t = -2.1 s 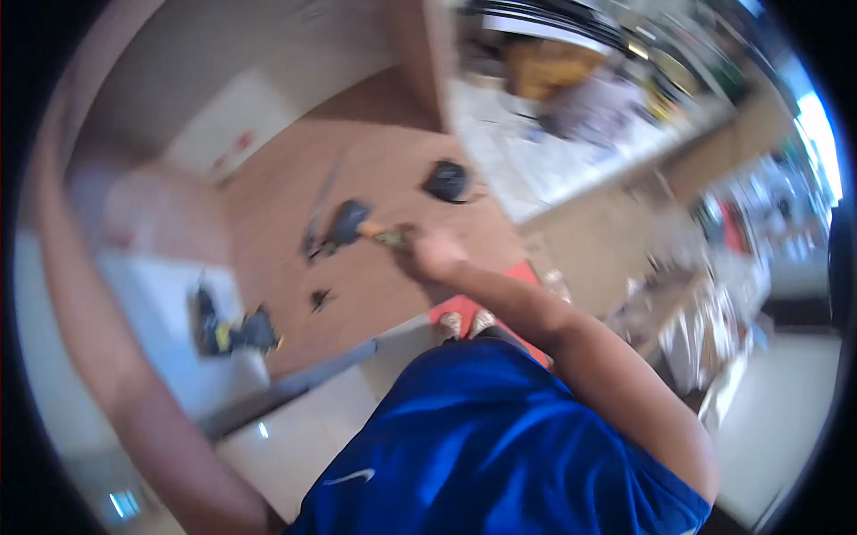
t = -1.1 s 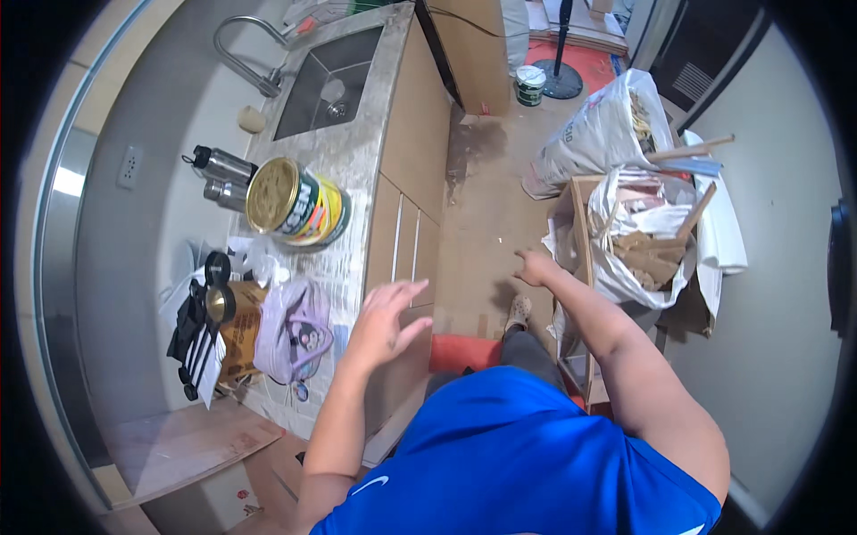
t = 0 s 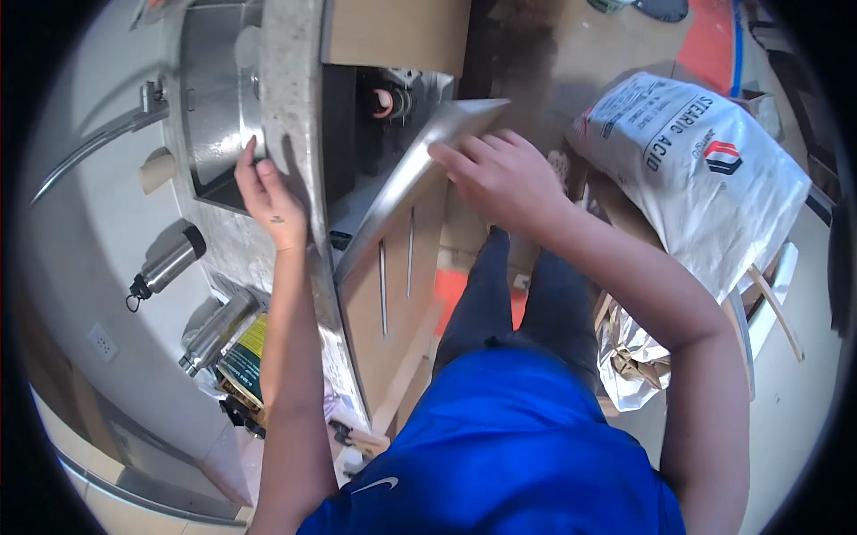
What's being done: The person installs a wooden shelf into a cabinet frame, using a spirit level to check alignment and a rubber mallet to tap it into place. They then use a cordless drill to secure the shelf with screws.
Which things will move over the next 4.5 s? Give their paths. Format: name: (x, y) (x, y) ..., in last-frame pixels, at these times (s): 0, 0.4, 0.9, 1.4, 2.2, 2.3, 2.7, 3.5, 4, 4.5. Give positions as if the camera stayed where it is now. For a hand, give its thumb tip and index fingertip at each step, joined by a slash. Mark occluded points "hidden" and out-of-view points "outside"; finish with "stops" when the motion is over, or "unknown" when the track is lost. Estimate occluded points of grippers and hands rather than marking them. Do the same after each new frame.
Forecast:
cabinet door with white inner face: (412, 181) (451, 241) (439, 263) stops
black and orange power tool: hidden hidden hidden hidden hidden hidden (387, 98) (388, 121) (413, 127) (444, 135)
left hand: (263, 161)/(253, 142) (256, 162)/(248, 144) (256, 161)/(255, 136) (257, 161)/(253, 136) (276, 174)/(244, 151) (273, 172)/(247, 150) (264, 167)/(253, 141) (278, 170)/(262, 142) (263, 171)/(258, 140) (262, 158)/(257, 139)
right hand: (465, 175)/(438, 151) (530, 319)/(522, 304) (562, 373)/(527, 348) (446, 85)/(456, 49) (361, 79)/(363, 64) (361, 83)/(363, 68) (353, 127)/(344, 108) (347, 64)/(349, 48) (353, 86)/(358, 70) (499, 170)/(487, 150)

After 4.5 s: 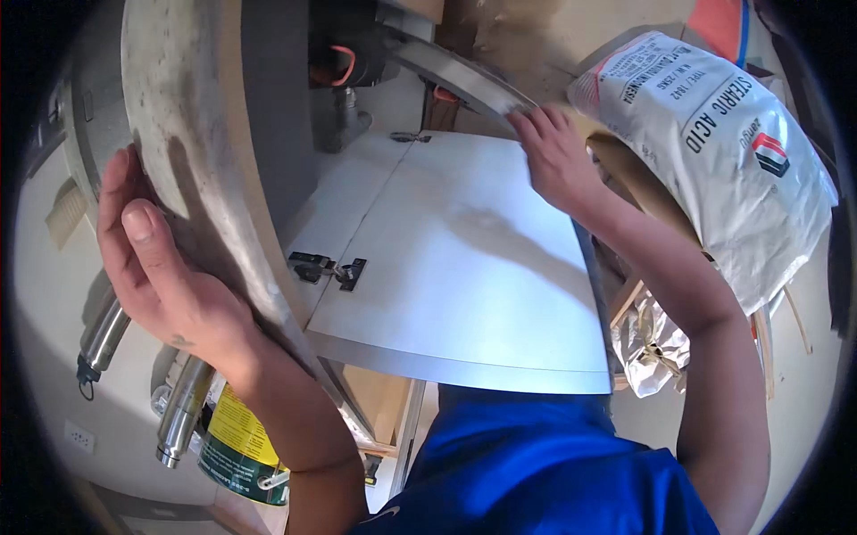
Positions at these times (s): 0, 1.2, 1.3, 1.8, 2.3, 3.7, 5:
silver spirit level: (462, 80) (582, 182) (583, 186) (568, 167) (597, 155) (781, 118) (381, 525)
black and orange power tool: (446, 94) (462, 76) (466, 75) (451, 74) (442, 134) hidden hidden
left hand: (124, 196)/(127, 151) (452, 94)/(450, 83) (449, 92)/(447, 80) (440, 97)/(439, 95) (429, 121)/(418, 123) (553, 250)/(501, 198) (399, 509)/(380, 519)
right hand: (529, 144)/(512, 115) (629, 282)/(631, 260) (625, 278)/(627, 252) (615, 254)/(615, 226) (638, 245)/(639, 215) (797, 256)/(797, 227) outside

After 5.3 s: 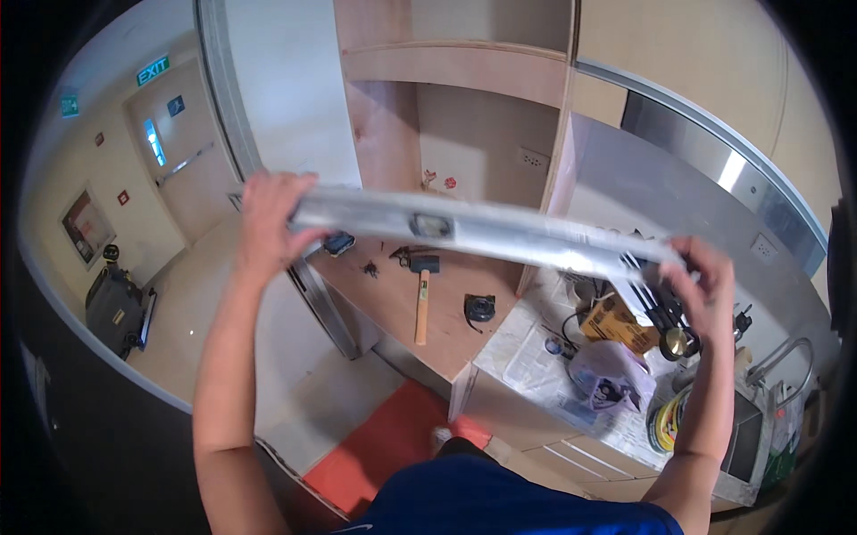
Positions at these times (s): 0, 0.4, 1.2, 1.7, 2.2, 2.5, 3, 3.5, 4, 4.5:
silver spirit level: (462, 227) (404, 24) (457, 35) (451, 35) (454, 35) stops
left hand: (324, 228)/(311, 178) (315, 56)/(307, 28) (407, 36)/(410, 24) (390, 29)/(391, 16) (376, 24)/(380, 17) (369, 30)/(374, 23) (370, 37)/(373, 34) stops
right hand: (663, 269)/(669, 254) (544, 24)/(548, 11) (577, 37)/(580, 34) (571, 33)/(578, 30) (581, 39)/(581, 27) (588, 38)/(582, 32) (596, 42)/(589, 40) (599, 39)/(589, 26) (594, 38)/(586, 27) (600, 44)/(590, 37)

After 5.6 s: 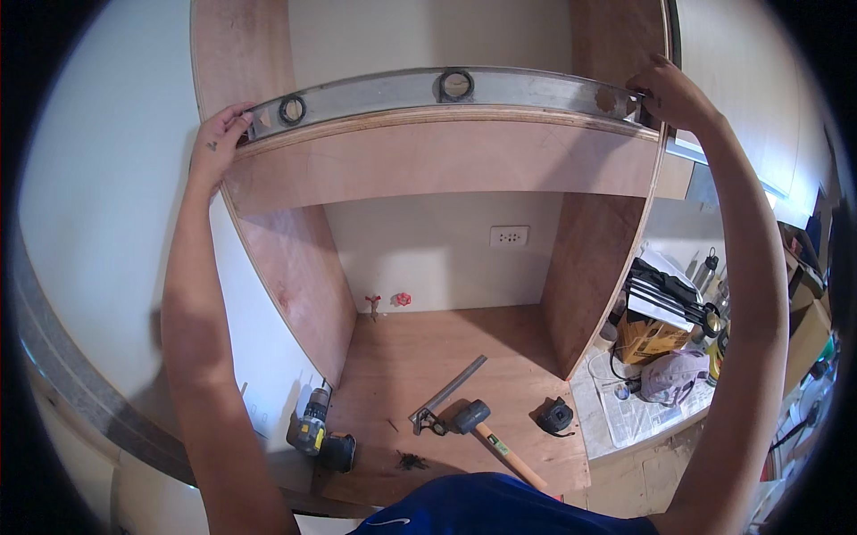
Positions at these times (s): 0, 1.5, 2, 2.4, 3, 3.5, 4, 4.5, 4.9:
silver spirit level: (454, 87) (453, 86) (435, 70) (440, 75) (441, 84) stops
left hand: (247, 115)/(253, 106) (253, 113)/(258, 108) (284, 97)/(283, 97) (298, 95)/(296, 94) (302, 104)/(300, 99) (306, 74)/(305, 58) (292, 83)/(294, 71) stops
right hand: (655, 96)/(633, 87) (640, 96)/(631, 91) (582, 64)/(580, 63) (574, 68)/(571, 67) (574, 80)/(568, 79) (577, 44)/(577, 34) (600, 34)/(604, 20) (603, 36)/(609, 25) (600, 38)/(606, 27)

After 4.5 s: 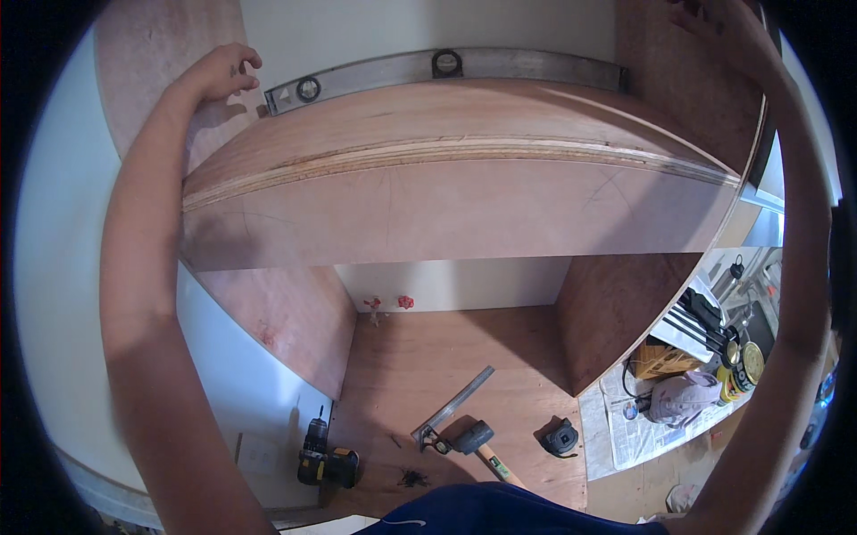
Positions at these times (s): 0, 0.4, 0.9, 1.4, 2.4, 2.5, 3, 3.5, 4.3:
rubber mallet with wooden handle: (489, 456) (489, 456) (489, 456) (489, 456) (489, 456) (489, 456) (514, 448) (720, 10) (634, 70)
silver spirit level: (447, 63) (447, 63) (447, 63) (447, 63) (139, 388) (216, 398) (380, 406) (376, 394) (367, 443)
left hand: (250, 84)/(254, 66) (248, 85)/(252, 67) (248, 91)/(253, 73) (370, 50)/(378, 19) (105, 326)/(113, 307) (200, 426)/(196, 408) (374, 436)/(363, 430) (372, 422)/(361, 412) (598, 156)/(564, 99)
right hand: (676, 21)/(682, 6) (676, 24)/(681, 9) (680, 26)/(677, 6) (563, 452)/(567, 449) (569, 472)/(577, 463) (562, 463)/(571, 456) (532, 475)/(534, 469) (756, 100)/(736, 81) (650, 83)/(615, 61)

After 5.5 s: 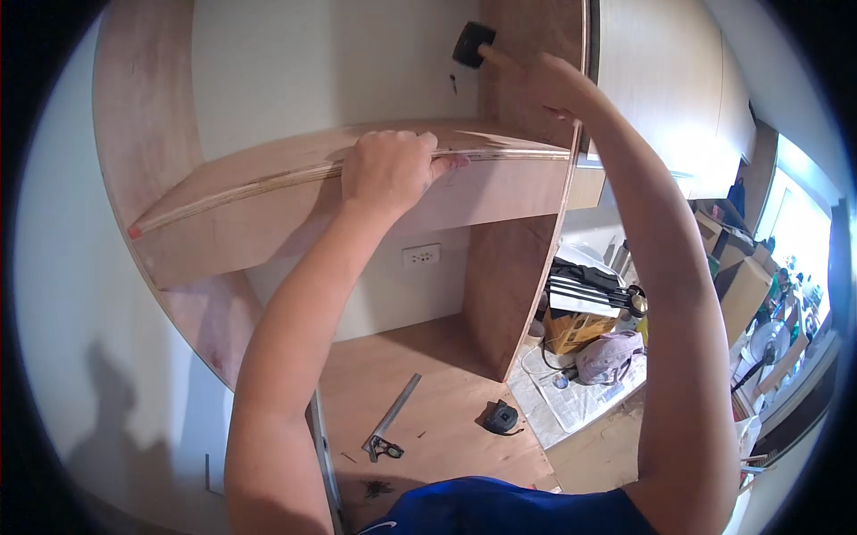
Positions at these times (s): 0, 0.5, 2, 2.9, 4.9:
rubber mallet with wooden handle: (502, 60) (630, 218) (483, 430) stops
silver spirit level: (323, 455) (323, 455) (328, 127) (333, 123) (336, 123)
left hand: (460, 164)/(419, 157) (453, 160)/(443, 126) (247, 134)/(265, 97) (304, 123)/(308, 114) (240, 138)/(250, 121)
right hand: (521, 90)/(520, 84) (640, 301)/(643, 264) (549, 111)/(534, 79) (458, 110)/(447, 99) (474, 101)/(463, 96)

